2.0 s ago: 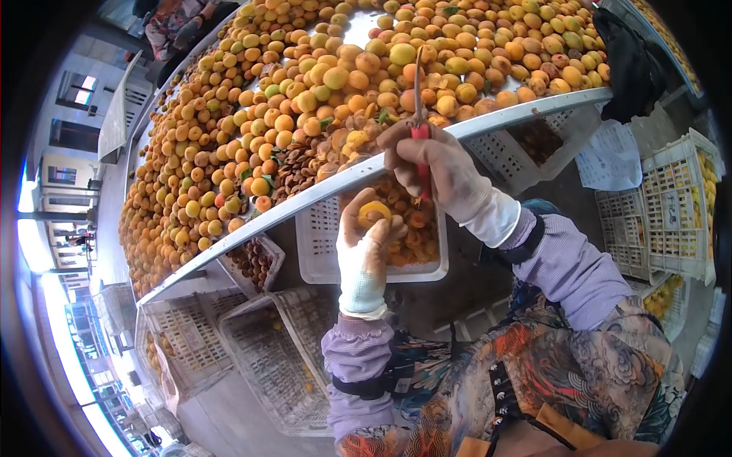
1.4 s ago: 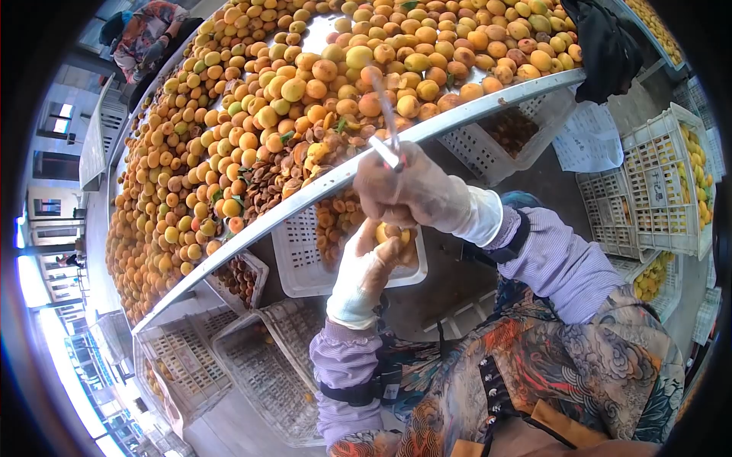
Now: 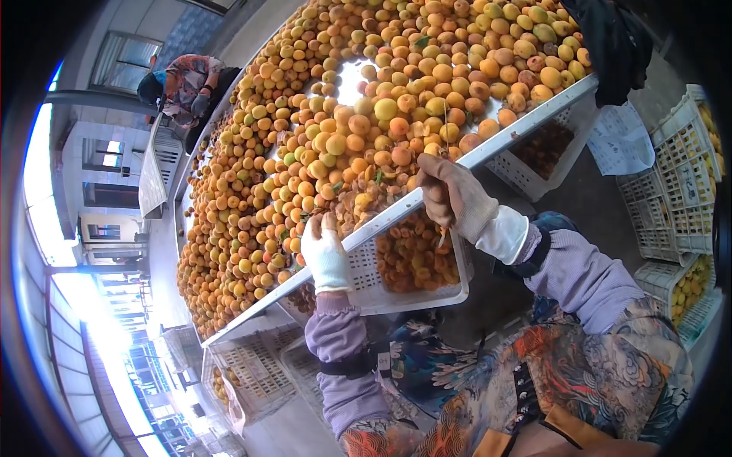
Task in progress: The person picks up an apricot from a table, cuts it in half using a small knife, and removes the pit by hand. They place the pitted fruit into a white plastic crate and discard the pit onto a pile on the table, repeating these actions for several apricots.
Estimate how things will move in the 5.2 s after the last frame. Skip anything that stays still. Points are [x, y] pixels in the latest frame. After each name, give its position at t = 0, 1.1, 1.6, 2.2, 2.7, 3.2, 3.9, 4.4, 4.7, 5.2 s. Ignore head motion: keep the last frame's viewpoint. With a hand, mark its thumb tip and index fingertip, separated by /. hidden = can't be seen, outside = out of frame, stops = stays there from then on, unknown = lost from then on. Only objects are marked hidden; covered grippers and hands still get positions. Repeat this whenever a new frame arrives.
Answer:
red-handled pitting knife: [444, 171] [426, 181] [387, 252] [385, 272] [387, 277] [393, 281] [403, 290] [400, 297] stops
yellow apricot: hidden [333, 143] [359, 244] [359, 249] [362, 254] [356, 273] [375, 279] [368, 280] [374, 288] [382, 284]
left hand: [328, 213]/[334, 221] [336, 149]/[324, 135] [347, 259]/[354, 230] [343, 268]/[363, 239] [345, 272]/[362, 238] [358, 287]/[351, 253] [368, 288]/[379, 261] [349, 283]/[375, 264] [355, 291]/[378, 275] [371, 290]/[389, 270]
right hand: [427, 154]/[428, 183] [412, 186]/[411, 198] [394, 253]/[398, 285] [384, 264]/[391, 298] [388, 268]/[399, 304] [384, 288]/[392, 291] [394, 294]/[408, 300] [394, 304]/[401, 306] [395, 306]/[401, 302] [391, 306]/[395, 304]

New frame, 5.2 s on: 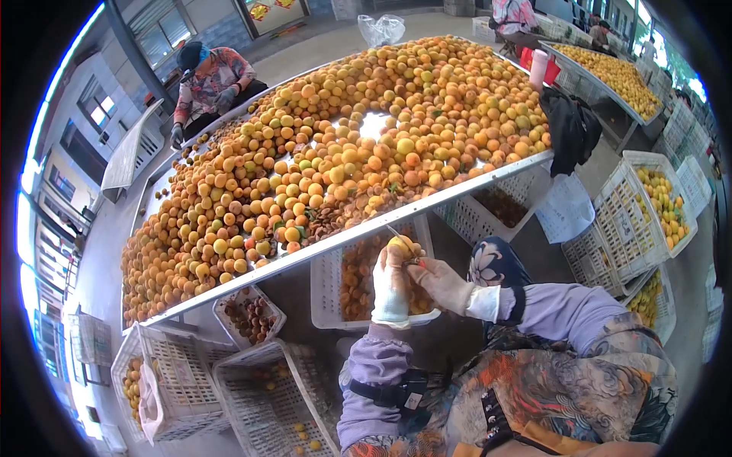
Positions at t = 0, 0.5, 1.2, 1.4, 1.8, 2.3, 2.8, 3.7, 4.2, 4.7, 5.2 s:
yellow apricot: [400, 248] [403, 251] [408, 239] [412, 236] [414, 238] [401, 239] [402, 243] [411, 254] [406, 252] [407, 253] [394, 245]
left hand: [394, 247]/[406, 241] [394, 247]/[410, 248] [398, 231]/[413, 235] [407, 229]/[415, 231] [410, 231]/[418, 237] [398, 237]/[403, 232] [401, 240]/[407, 235] [404, 246]/[416, 249] [397, 244]/[411, 248] [397, 243]/[414, 250] [377, 241]/[395, 241]
right hand: [408, 265]/[406, 271] [409, 272]/[404, 273] [413, 262]/[410, 271] [417, 258]/[411, 267] [421, 257]/[415, 270] [413, 255]/[417, 271] [416, 253]/[422, 276] [417, 267]/[419, 280] [413, 268]/[412, 283] [415, 269]/[410, 275] [422, 266]/[423, 277]

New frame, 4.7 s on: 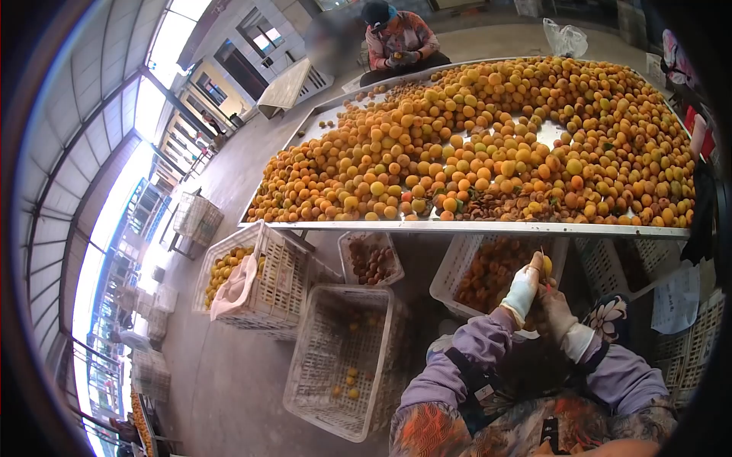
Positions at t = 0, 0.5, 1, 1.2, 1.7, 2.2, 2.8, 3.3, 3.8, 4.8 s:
red-handled pitting knife: [544, 286] [558, 283] [563, 236] [568, 240] [553, 245] [551, 243] [601, 218] [585, 232] [592, 223] [603, 219]
yellow apricot: [543, 266] [536, 253] [558, 258] [556, 259] [538, 252] [519, 252] [548, 267] [541, 268] [551, 270] [560, 258]
left hand: [540, 252]/[549, 267] [525, 243]/[539, 251] [570, 263]/[556, 243] [570, 264]/[555, 243] [537, 242]/[542, 244] [501, 233]/[527, 243] [538, 243]/[550, 256] [549, 254]/[551, 250] [544, 254]/[552, 267] [554, 242]/[559, 246]
right hand: [543, 283]/[536, 287] [552, 283]/[548, 293] [565, 235]/[550, 244] [563, 239]/[551, 243] [546, 243]/[542, 249] [544, 241]/[539, 246] [590, 214]/[577, 219] [573, 225]/[564, 235] [580, 216]/[578, 231] [594, 209]/[592, 230]

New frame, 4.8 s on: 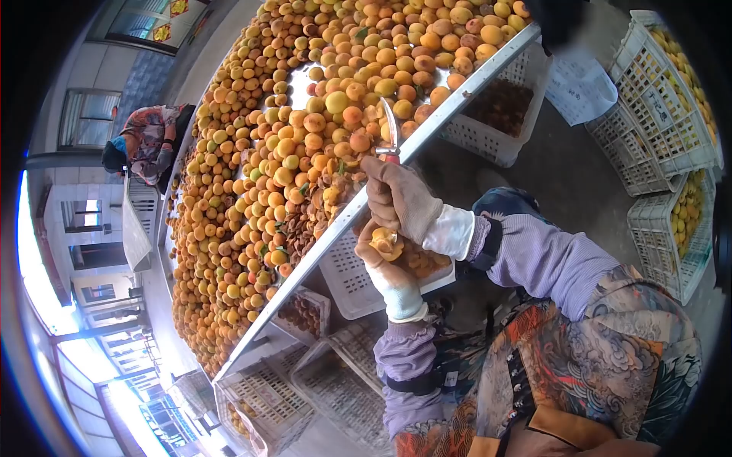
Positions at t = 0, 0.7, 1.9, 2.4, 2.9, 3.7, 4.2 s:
red-handled pitting knife: [391, 158] [392, 158] [401, 150] [401, 153] [401, 150] [403, 144] [406, 138]
yellow apricot: [385, 242] [389, 243] [390, 257] [398, 255] hidden hidden hidden
left hand: [359, 245]/[377, 224] [406, 242]/[372, 223] [366, 259]/[378, 248] [378, 251]/[387, 250] [403, 251]/[385, 246] [366, 253]/[374, 245] [331, 249]/[324, 239]
right hand: [368, 161]/[387, 187] [375, 157]/[390, 179] [383, 141]/[404, 166] [383, 151]/[403, 173] [383, 148]/[405, 171] [386, 146]/[408, 170] [389, 143]/[411, 168]

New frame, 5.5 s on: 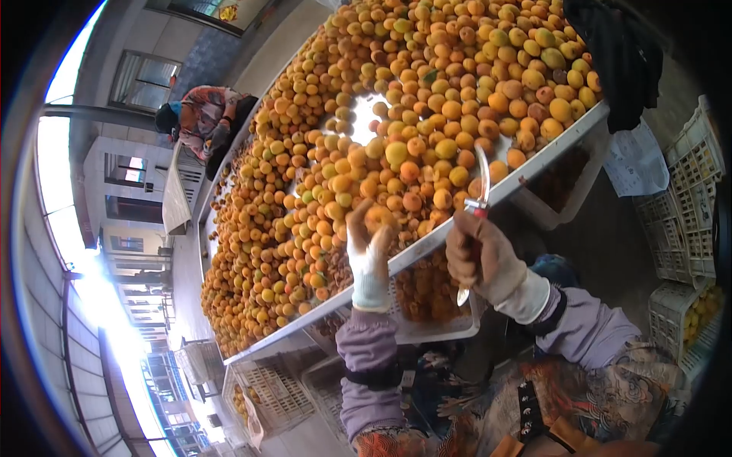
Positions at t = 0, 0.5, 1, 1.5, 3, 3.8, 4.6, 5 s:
red-handled pitting knife: [478, 214] [451, 258] [439, 271] [452, 234] [405, 318] stops
orange apricot: [379, 219] [440, 306] [441, 305] [417, 305] [374, 308] [381, 306] [388, 309] [391, 302]
left hand: [387, 227]/[373, 206] [442, 320]/[441, 291] [446, 319]/[441, 290] [420, 318]/[412, 286] [372, 320]/[360, 294] [372, 317]/[372, 292] [373, 312]/[384, 288] [386, 308]/[390, 288]
right hand: [462, 214]/[469, 246] [429, 268]/[432, 279] [414, 277]/[423, 292] [439, 233]/[448, 262] [398, 324]/[409, 337] [402, 334]/[414, 346] [401, 325]/[400, 328] [398, 317]/[401, 330]

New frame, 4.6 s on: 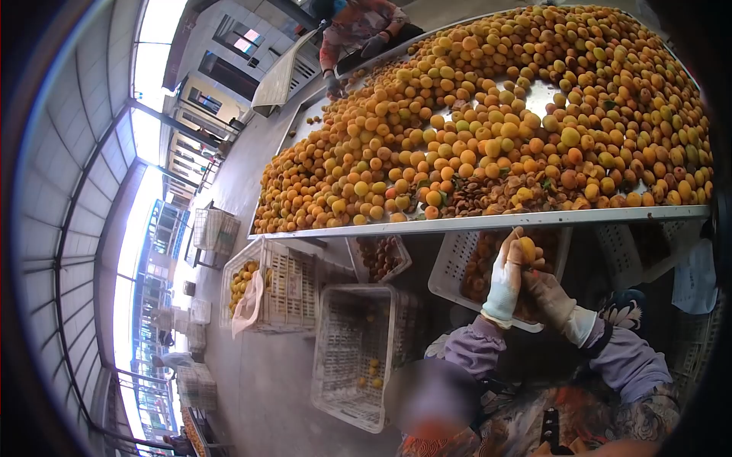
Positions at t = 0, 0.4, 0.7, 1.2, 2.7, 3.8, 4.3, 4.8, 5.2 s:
red-handled pitting knife: [530, 272] [534, 267] [536, 272] [536, 271] [546, 268] [543, 273] [539, 272] [541, 270] [554, 241]
orange apricot: [523, 250] [526, 246] [524, 247] [529, 246] [527, 247] [532, 252] [531, 252] [521, 248] [539, 255]
left hand: [515, 243]/[523, 232] [526, 247]/[527, 234] [528, 253]/[526, 234] [509, 242]/[522, 226] [530, 252]/[533, 240] [524, 246]/[537, 252] [521, 242]/[538, 254] [509, 240]/[527, 243] [547, 254]/[536, 241]
right hand: [528, 271]/[517, 276] [529, 262]/[518, 278] [538, 260]/[531, 290] [534, 269]/[526, 298] [541, 268]/[538, 293] [535, 271]/[530, 287] [536, 268]/[531, 295] [534, 269]/[531, 292] [552, 242]/[547, 241]

